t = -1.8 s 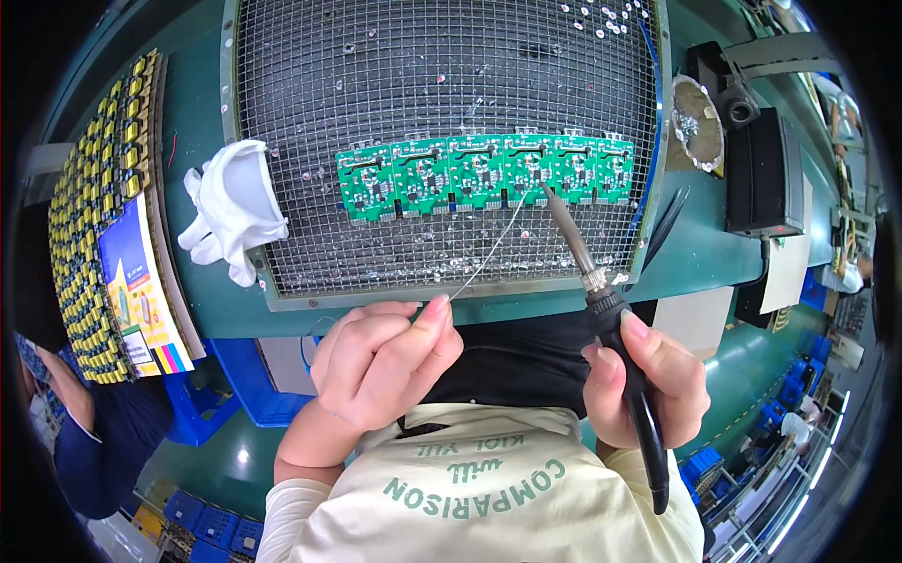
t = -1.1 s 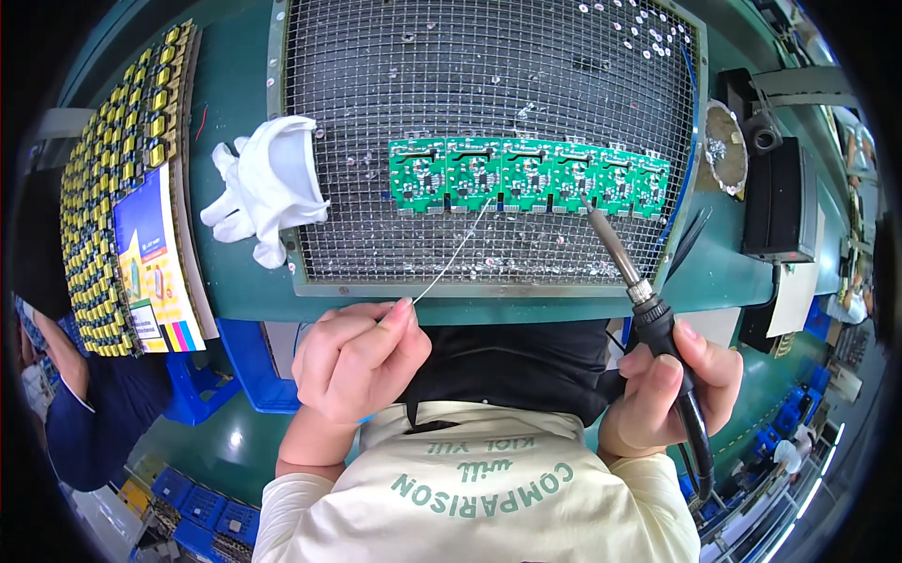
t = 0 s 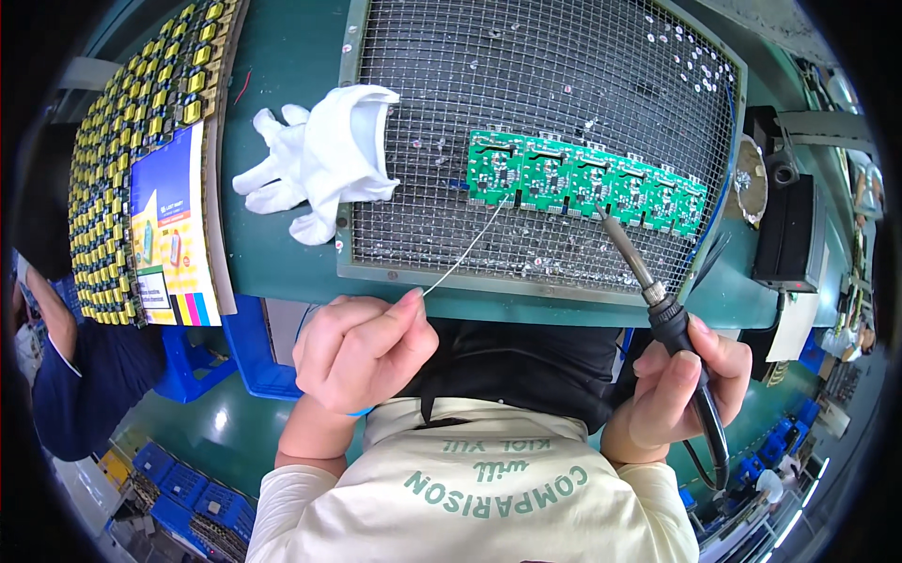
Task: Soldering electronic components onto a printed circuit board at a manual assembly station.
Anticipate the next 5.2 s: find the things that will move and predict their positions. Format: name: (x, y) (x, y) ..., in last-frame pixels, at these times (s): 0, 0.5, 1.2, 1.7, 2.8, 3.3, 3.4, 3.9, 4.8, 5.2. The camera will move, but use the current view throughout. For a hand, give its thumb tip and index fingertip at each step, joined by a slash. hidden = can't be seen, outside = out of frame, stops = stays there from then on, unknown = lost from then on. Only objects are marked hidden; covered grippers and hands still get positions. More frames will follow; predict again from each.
soldering iron with black handle: (668, 321) (671, 312) (704, 302) (710, 302) (733, 308) (735, 310) (735, 311) (743, 300) (775, 263) (765, 202)
silver solder wire: (469, 249) (431, 238) (450, 228) (495, 228) (600, 230) (631, 235) (641, 241) (532, 255) hidden hidden
left hand: (407, 299)/(409, 298) (372, 292)/(374, 291) (390, 281)/(397, 273) (427, 282)/(441, 269) (528, 280)/(558, 266) (566, 280)/(602, 265) (578, 280)/(614, 265) (466, 289)/(495, 284) (150, 341)/(126, 317) (148, 240)/(117, 233)
right hand: (683, 356)/(690, 332) (688, 352)/(695, 322) (725, 340)/(723, 311) (727, 341)/(728, 317) (753, 338)/(747, 318) (753, 341)/(747, 319) (753, 341)/(746, 318) (758, 327)/(752, 308) (767, 304)/(765, 279) (667, 247)/(741, 232)

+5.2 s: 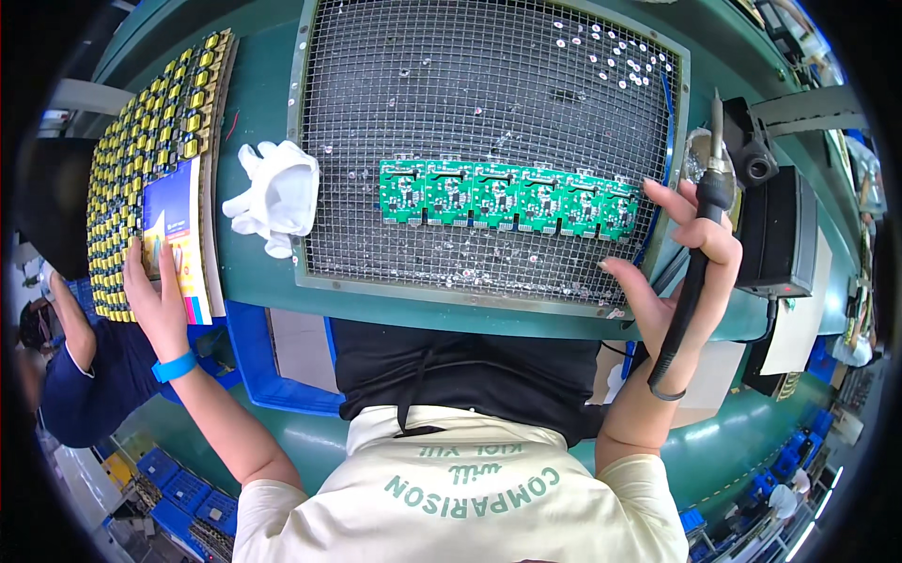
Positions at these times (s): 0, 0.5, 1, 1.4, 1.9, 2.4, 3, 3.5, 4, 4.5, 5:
soldering iron with black handle: (715, 194) (697, 178) (695, 171) (764, 197) (815, 169) (686, 259) (675, 291) (715, 288) (712, 309) (713, 277) (738, 271)
silver solder wire: hidden hidden (69, 263) (127, 241) (383, 200) (537, 230) (546, 228) (487, 196) (415, 183) (375, 130) (344, 76)
green circuit board strip: (513, 196) (513, 196) (515, 193) (572, 204) hidden hidden hidden hidden hidden hidden hidden
green circuit board strip: (137, 253) (136, 264) (104, 270) (248, 312) (407, 344) (517, 348) (532, 335) (523, 334) (511, 346) (509, 289) (511, 284)
left hand: (157, 251)/(131, 243) (143, 258)/(128, 257) (122, 314)/(104, 299) (179, 348)/(217, 302) (343, 349)/(385, 318) (473, 398)/(479, 319) (488, 374)/(494, 304) (404, 436)/(459, 312) (362, 416)/(385, 284) (370, 299)/(359, 230) (351, 253)/(327, 239)
right hand: (609, 255)/(685, 230) (601, 240)/(667, 217) (608, 238)/(670, 209) (682, 275)/(754, 246) (789, 110)/(817, 118) (608, 368)/(653, 280) (608, 366)/(638, 330) (671, 356)/(676, 335) (663, 380)/(672, 355) (638, 324)/(665, 317) (637, 331)/(697, 322)

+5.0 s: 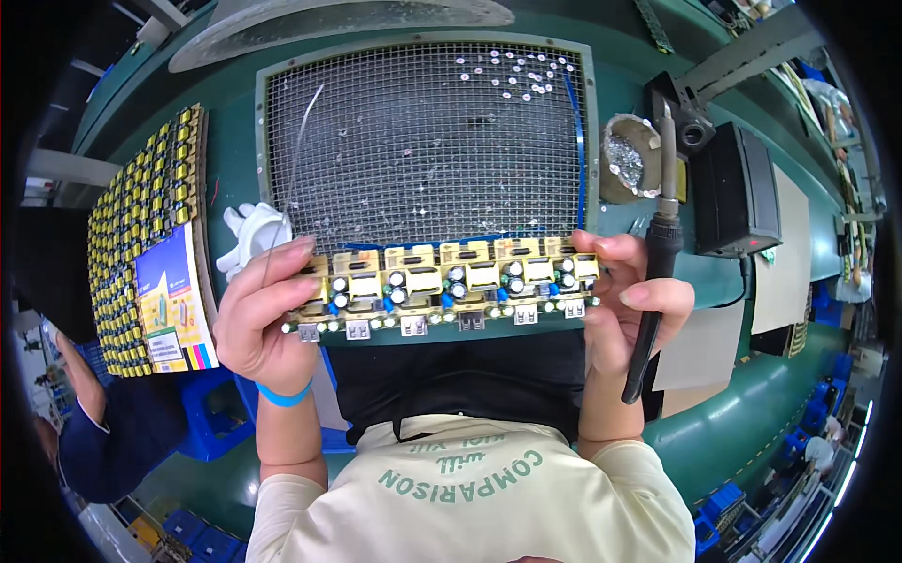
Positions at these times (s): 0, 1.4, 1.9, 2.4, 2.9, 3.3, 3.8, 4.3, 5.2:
soldering iron with black handle: (664, 236) (680, 249) (678, 232) (659, 215) (647, 197) (621, 175) (616, 218) (604, 184) (631, 219)
silver solder wire: (299, 148) (233, 149) (259, 139) (287, 124) (318, 150) (306, 159) (304, 148) (301, 135) (365, 174)
green circuit board strip: (444, 287) (454, 290) (466, 282) (475, 268) (465, 236) (448, 214) (450, 214) (450, 214) (471, 249)
left hand: (326, 284)/(305, 275) (323, 287)/(266, 240) (330, 281)/(283, 213) (350, 269)/(313, 206) (374, 265)/(337, 218) (369, 263)/(332, 211) (369, 314)/(384, 291) (351, 229)/(336, 207) (380, 270)/(355, 265)
right hand: (578, 312)/(630, 292) (579, 317)/(656, 293) (592, 323)/(665, 266) (617, 282)/(654, 237) (617, 237)/(634, 217) (569, 218)/(589, 187) (558, 283)/(605, 241) (566, 234)/(578, 204) (564, 260)/(600, 246)

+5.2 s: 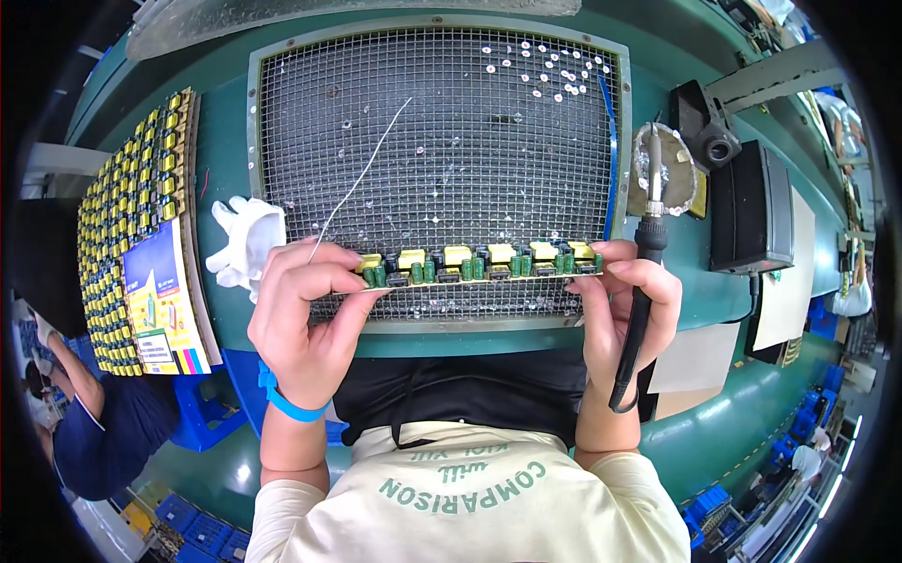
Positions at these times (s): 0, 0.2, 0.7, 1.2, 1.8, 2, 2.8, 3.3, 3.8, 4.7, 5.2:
soldering iron with black handle: (651, 236) (644, 235) (656, 224) (661, 236) (672, 259) (671, 248) (666, 243) (655, 238) (628, 190) (650, 215) (639, 211)
silver solder wire: (359, 176) (350, 180) (245, 195) (185, 209) hidden hidden hidden (255, 194) (250, 183) (240, 158) (233, 164)
green circuit board strip: (479, 265) (466, 267) (506, 194) (555, 192) (619, 223) (615, 203) (597, 210) (531, 196) (458, 214) (464, 239) (458, 233)
left hand: (377, 284)/(349, 281) (371, 290)/(344, 286) (331, 233)/(279, 187) (232, 264)/(200, 243) (336, 313)/(324, 255) (328, 317)/(327, 263) (338, 322)/(301, 256) (337, 305)/(266, 233) (341, 272)/(289, 229) (340, 256)/(307, 250) (334, 254)/(299, 236)
right hand: (576, 274)/(618, 264) (573, 273)/(611, 264) (610, 228)/(631, 207) (627, 221)/(646, 202) (649, 242)/(674, 217) (642, 239)/(666, 215) (636, 239)/(663, 217) (610, 237)/(644, 210) (572, 232)/(598, 208) (581, 260)/(624, 253) (577, 255)/(615, 238)

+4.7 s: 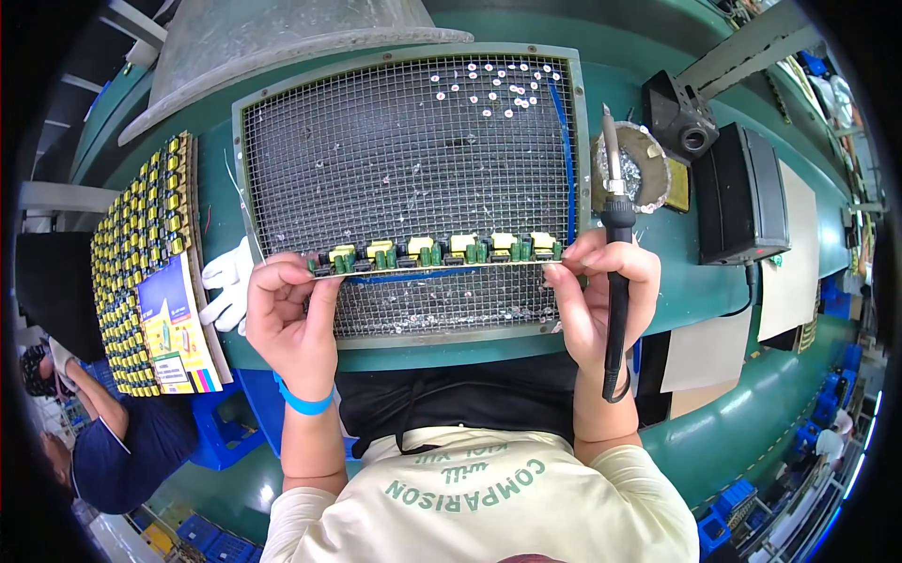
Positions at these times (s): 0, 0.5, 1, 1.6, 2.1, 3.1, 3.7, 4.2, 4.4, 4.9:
soldering iron with black handle: (619, 215) (607, 212) (611, 228) (594, 272) (565, 279) (548, 286) (605, 273) (616, 307) (591, 315) (571, 312)
silver solder wire: (237, 194) (231, 201) (375, 283) (425, 261) (426, 271) (431, 270) (412, 179) (469, 147) stops
green circuit board strip: (437, 255) (430, 249) (418, 249) (418, 249) (418, 249) (418, 249) (418, 249) (433, 250) (435, 248) (436, 244)
left hand: (331, 277)/(300, 272) (325, 275)/(292, 261) (318, 320)/(317, 287) (360, 323)/(363, 304) (367, 326)/(373, 307) (378, 323)/(386, 303) (351, 264)/(349, 222) (439, 252)/(460, 217) (443, 255)/(462, 220) (449, 256)/(465, 222)
right hand: (555, 266)/(591, 256) (550, 262)/(582, 241) (541, 297)/(588, 257) (669, 305)/(607, 251) (633, 295)/(576, 262) (604, 319)/(562, 275) (673, 299)/(630, 264) (644, 337)/(641, 309) (607, 343)/(620, 322) (583, 339)/(598, 322)

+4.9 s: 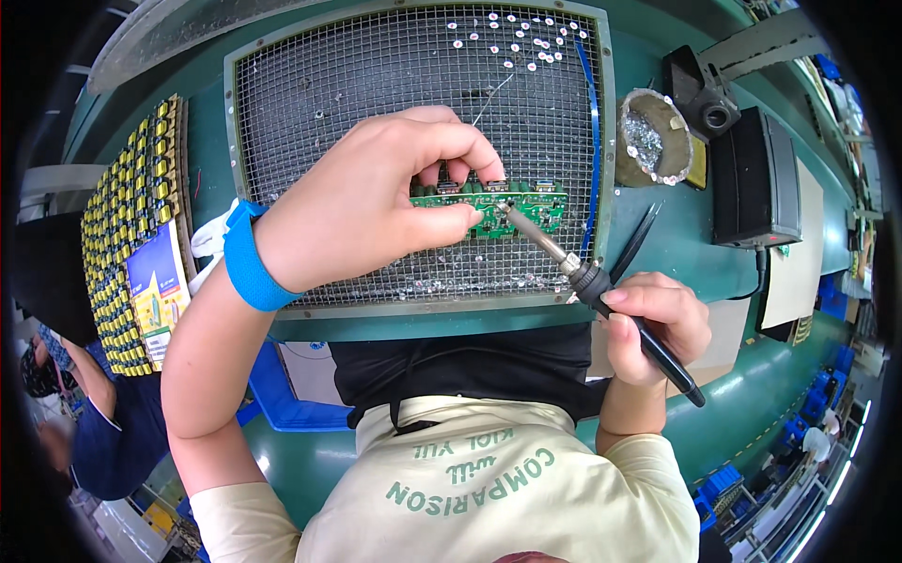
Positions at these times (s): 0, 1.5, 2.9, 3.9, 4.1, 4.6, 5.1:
soldering iron with black handle: (592, 284) (603, 288) (611, 223) (591, 246) (594, 247) (610, 247) (616, 240)
silver solder wire: (490, 99) (490, 98) (513, 149) (420, 114) (321, 108) (268, 159) (277, 166)
green circuit board strip: (448, 204) (454, 206) (498, 255) (454, 258) (443, 259) (433, 260) (435, 259)
left hand: (463, 218)/(481, 181) (461, 220)/(479, 185) (452, 268)/(487, 242) (409, 288)/(442, 215) (358, 274)/(363, 204) (311, 270)/(305, 248) (315, 267)/(308, 249)
right hand: (605, 313)/(620, 296) (612, 318)/(629, 299) (552, 276)/(591, 244) (543, 284)/(579, 268) (542, 284)/(579, 269) (563, 281)/(594, 268) (563, 281)/(600, 268)

